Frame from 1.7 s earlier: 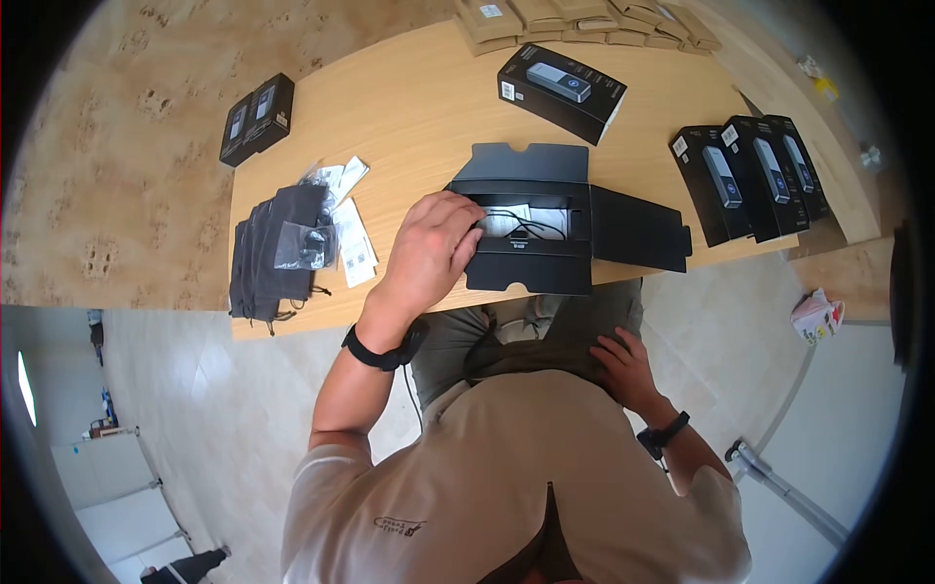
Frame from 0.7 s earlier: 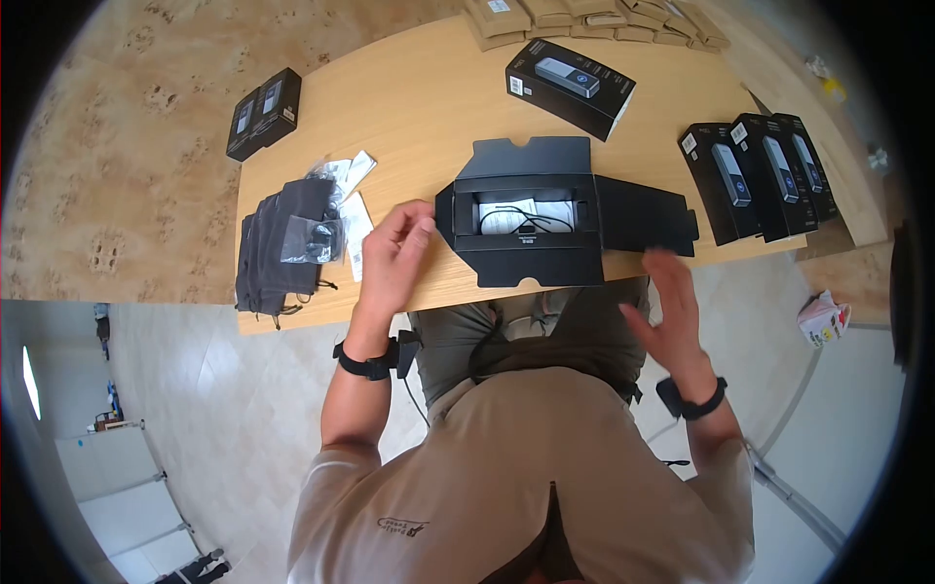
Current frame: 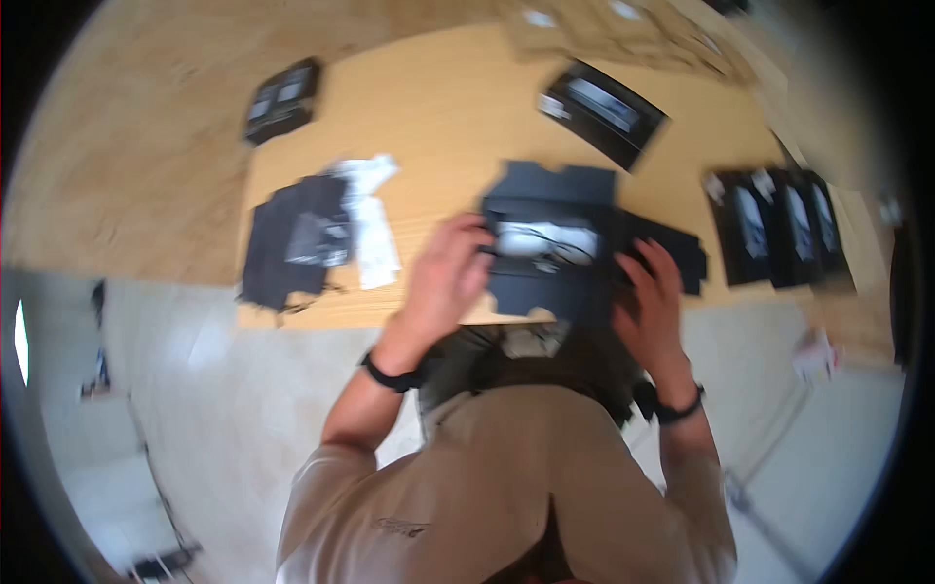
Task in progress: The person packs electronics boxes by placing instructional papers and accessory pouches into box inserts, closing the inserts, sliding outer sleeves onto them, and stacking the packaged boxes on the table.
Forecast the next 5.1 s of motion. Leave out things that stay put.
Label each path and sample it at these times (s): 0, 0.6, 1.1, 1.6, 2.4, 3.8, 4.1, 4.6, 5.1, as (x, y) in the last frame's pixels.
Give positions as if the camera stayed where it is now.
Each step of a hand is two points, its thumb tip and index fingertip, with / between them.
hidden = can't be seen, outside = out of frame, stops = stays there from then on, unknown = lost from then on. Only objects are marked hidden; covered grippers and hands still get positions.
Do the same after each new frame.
clear plastic bag with cable: (318, 239) (323, 241) (339, 246) (323, 258) stops
gray drawstring pouch: (313, 234) (313, 234) (313, 234) (313, 230) (427, 137) (422, 177) (423, 179) (408, 131) (456, 143)
left hand: (484, 259)/(487, 240) (302, 248)/(291, 239) (322, 224)/(320, 215) (272, 286)/(268, 272) (301, 167)/(314, 156) (332, 180)/(327, 128) (370, 177)/(369, 123) (335, 148)/(323, 134) (450, 173)/(469, 162)
right hand: (621, 305)/(622, 256) (650, 293)/(623, 243) (676, 291)/(684, 259) (665, 294)/(658, 268) (374, 143)/(369, 123) (428, 167)/(423, 142) (402, 180)/(399, 153) (401, 133)/(389, 46) (488, 205)/(483, 194)

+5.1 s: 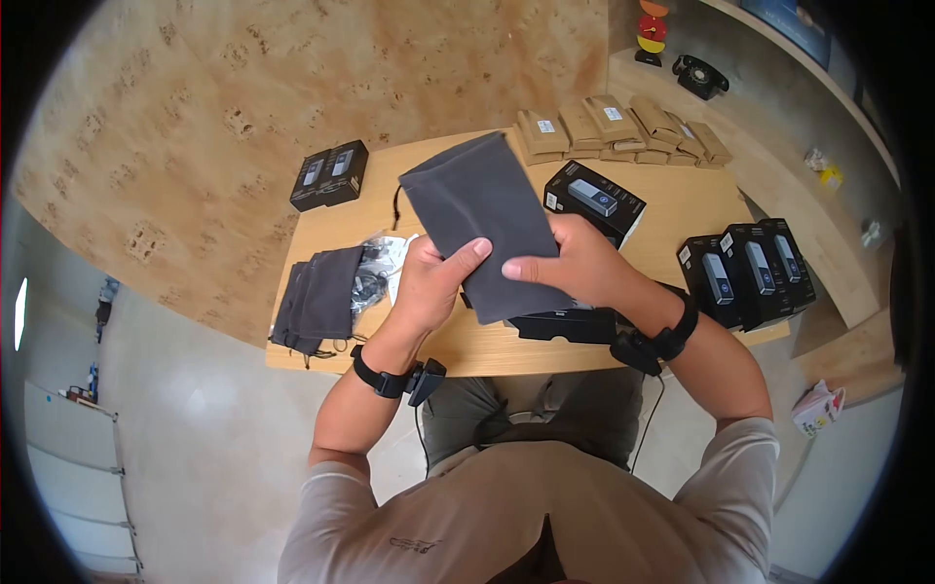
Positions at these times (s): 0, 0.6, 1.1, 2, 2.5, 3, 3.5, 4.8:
gray drawstring pouch: (482, 226) (582, 292) (564, 279) (548, 250) (579, 258) (592, 276) (613, 284) (572, 297)
left hand: (483, 238)/(495, 234) (535, 303)/(563, 263) (564, 305)/(562, 269) (515, 230)/(537, 226) (533, 233)/(562, 217) (567, 248)/(582, 240) (600, 279)/(606, 259) (572, 305)/(577, 286)
right hand: (507, 257)/(503, 254) (578, 259)/(559, 248) (589, 294)/(573, 291) (597, 321)/(600, 251) (633, 297)/(589, 232) (617, 257)/(580, 252) (638, 248)/(612, 238) (598, 301)/(587, 285)

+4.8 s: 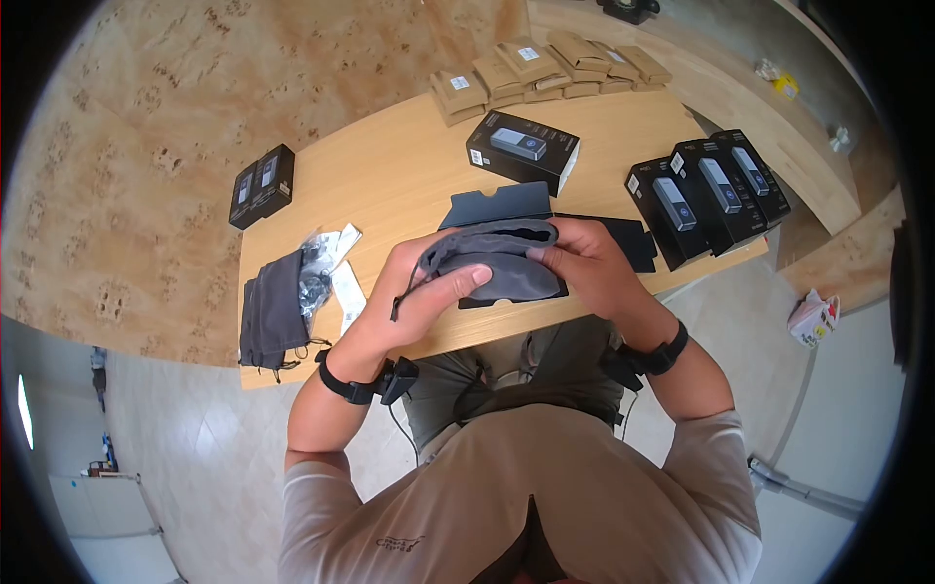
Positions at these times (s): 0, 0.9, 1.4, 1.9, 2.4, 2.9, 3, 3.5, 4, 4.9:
black box insert with flaps: (510, 234) (510, 234) (510, 234) (510, 234) (487, 250) (486, 245) (484, 245) (480, 255) (468, 255) (456, 258)
gray drawstring pouch: (492, 260) (512, 216) (499, 243) (498, 248) (492, 246) (492, 246) (492, 246) hidden hidden hidden
left hand: (486, 271)/(493, 247) (485, 243)/(487, 197) (474, 266)/(474, 246) (470, 260)/(477, 255) (437, 270)/(441, 253) (454, 271)/(441, 221) (457, 259)/(440, 210) (458, 285)/(457, 251) (446, 292)/(433, 257) (445, 298)/(416, 262)
right hand: (529, 256)/(512, 241) (556, 206)/(530, 195) (526, 256)/(519, 238) (521, 256)/(527, 257) (546, 315)/(537, 267) (531, 257)/(537, 215) (534, 245)/(549, 202) (553, 329)/(548, 317) (527, 301)/(527, 258) (514, 288)/(518, 260)

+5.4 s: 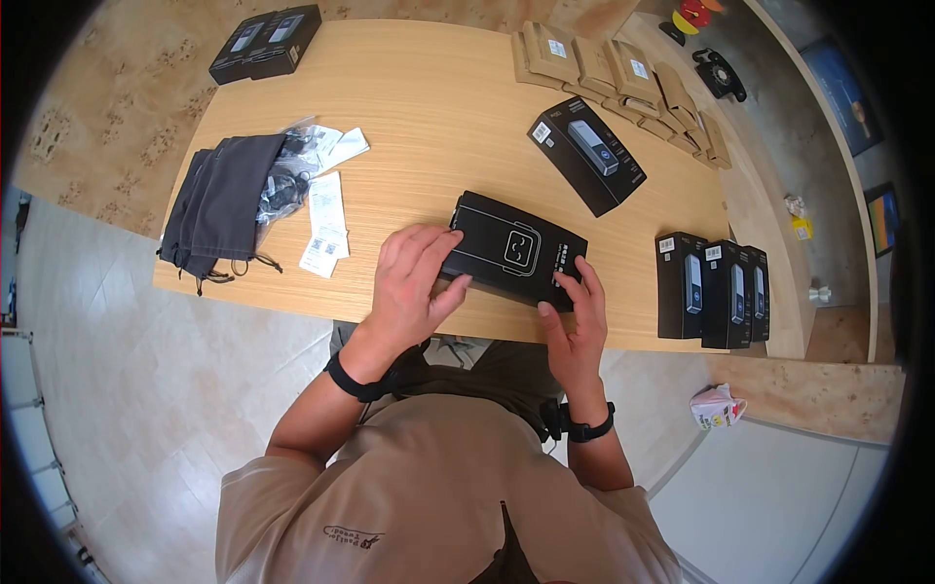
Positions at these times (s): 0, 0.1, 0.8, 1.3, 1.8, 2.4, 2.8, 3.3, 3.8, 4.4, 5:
black box insert with flaps: (514, 250) (515, 249) (513, 253) (509, 256) (428, 251) (426, 290) (425, 297) hidden hidden hidden hidden
black printed box sleeve: (587, 156) (587, 156) (587, 156) (585, 149) (577, 247) (554, 285) (543, 296) (511, 302) (520, 251) (380, 41) (356, 21)
left hand: (458, 278)/(456, 234) (457, 278)/(456, 235) (465, 279)/(452, 240) (469, 315)/(462, 256) (403, 323)/(369, 274) (393, 346)/(377, 293) (392, 353)/(380, 295) (461, 354)/(467, 266) (472, 318)/(481, 250) (384, 79)/(351, 46) (362, 66)/(358, 29)

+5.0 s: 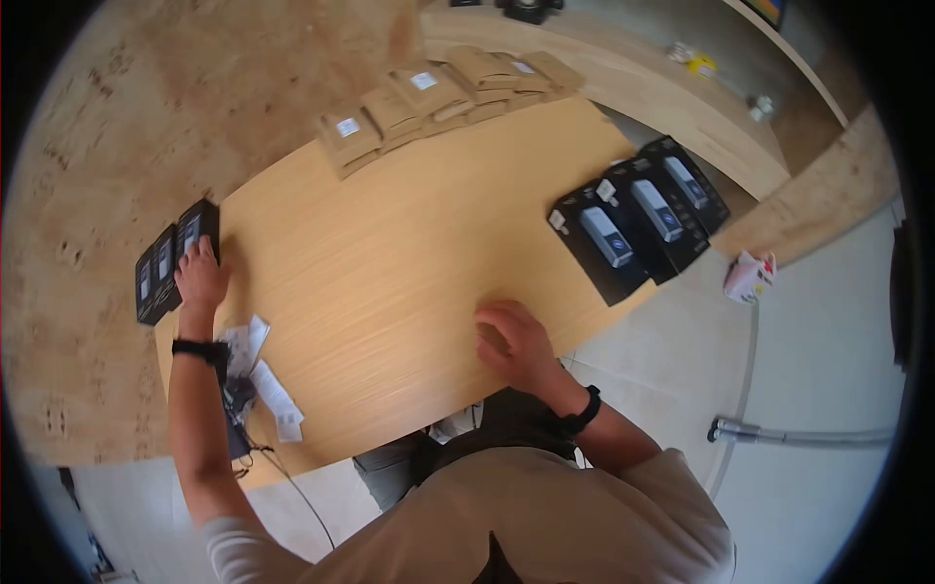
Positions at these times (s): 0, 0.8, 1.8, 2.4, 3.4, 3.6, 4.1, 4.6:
black printed box sleeve: (653, 218) (651, 215) (420, 383) (352, 373) (393, 261) stops
black box insert with flaps: hidden hidden hidden (506, 359) (442, 386) (426, 382) (395, 384) (402, 395)
left hand: (227, 262)/(205, 236) (407, 407)/(397, 386) (358, 390)/(350, 401) (286, 381)/(289, 391) (415, 446)/(364, 362) (409, 446)/(345, 365) (350, 410)/(316, 366) (345, 371)/(341, 382)
right hand: (481, 339)/(482, 316) (652, 262)/(685, 240) (461, 422)/(452, 356) (554, 397)/(565, 315) (489, 413)/(462, 342) (465, 416)/(446, 346) (480, 404)/(484, 415) (441, 397)/(431, 370)

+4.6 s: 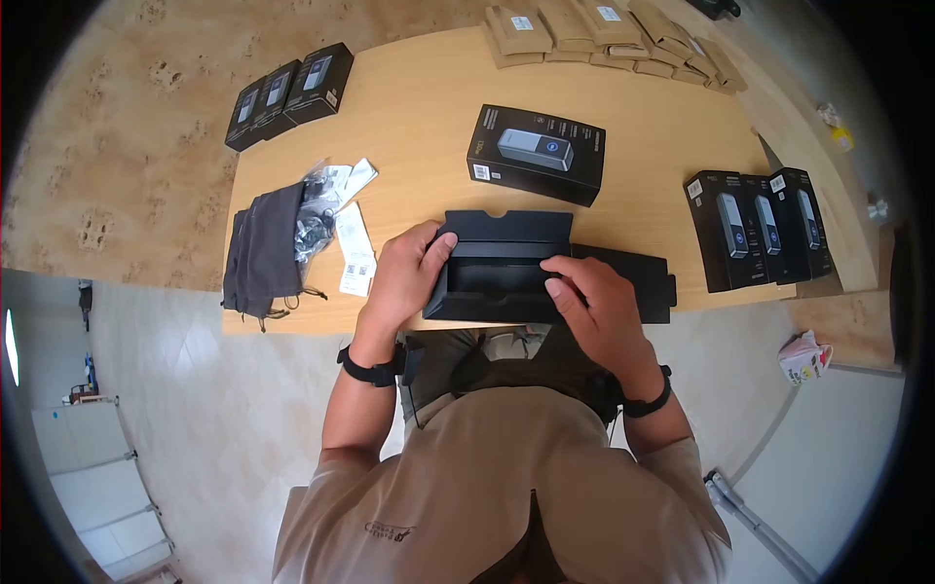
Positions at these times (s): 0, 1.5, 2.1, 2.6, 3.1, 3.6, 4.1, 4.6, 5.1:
black box insert with flaps: (504, 280) hidden (514, 276) (512, 276) (519, 279) (530, 284) (525, 283) (535, 261) (535, 259)
white instruction leaflet: (355, 248) (375, 265) (371, 269) (389, 304) (424, 262) (547, 283) (540, 286) (515, 277) (515, 277)
left hand: (453, 235)/(440, 246) (380, 314)/(373, 284) (351, 293)/(340, 282) (386, 339)/(379, 317) (387, 285)/(388, 270) (497, 292)/(518, 270) (490, 311)/(501, 297) (290, 279)/(291, 249) (268, 289)/(266, 275)

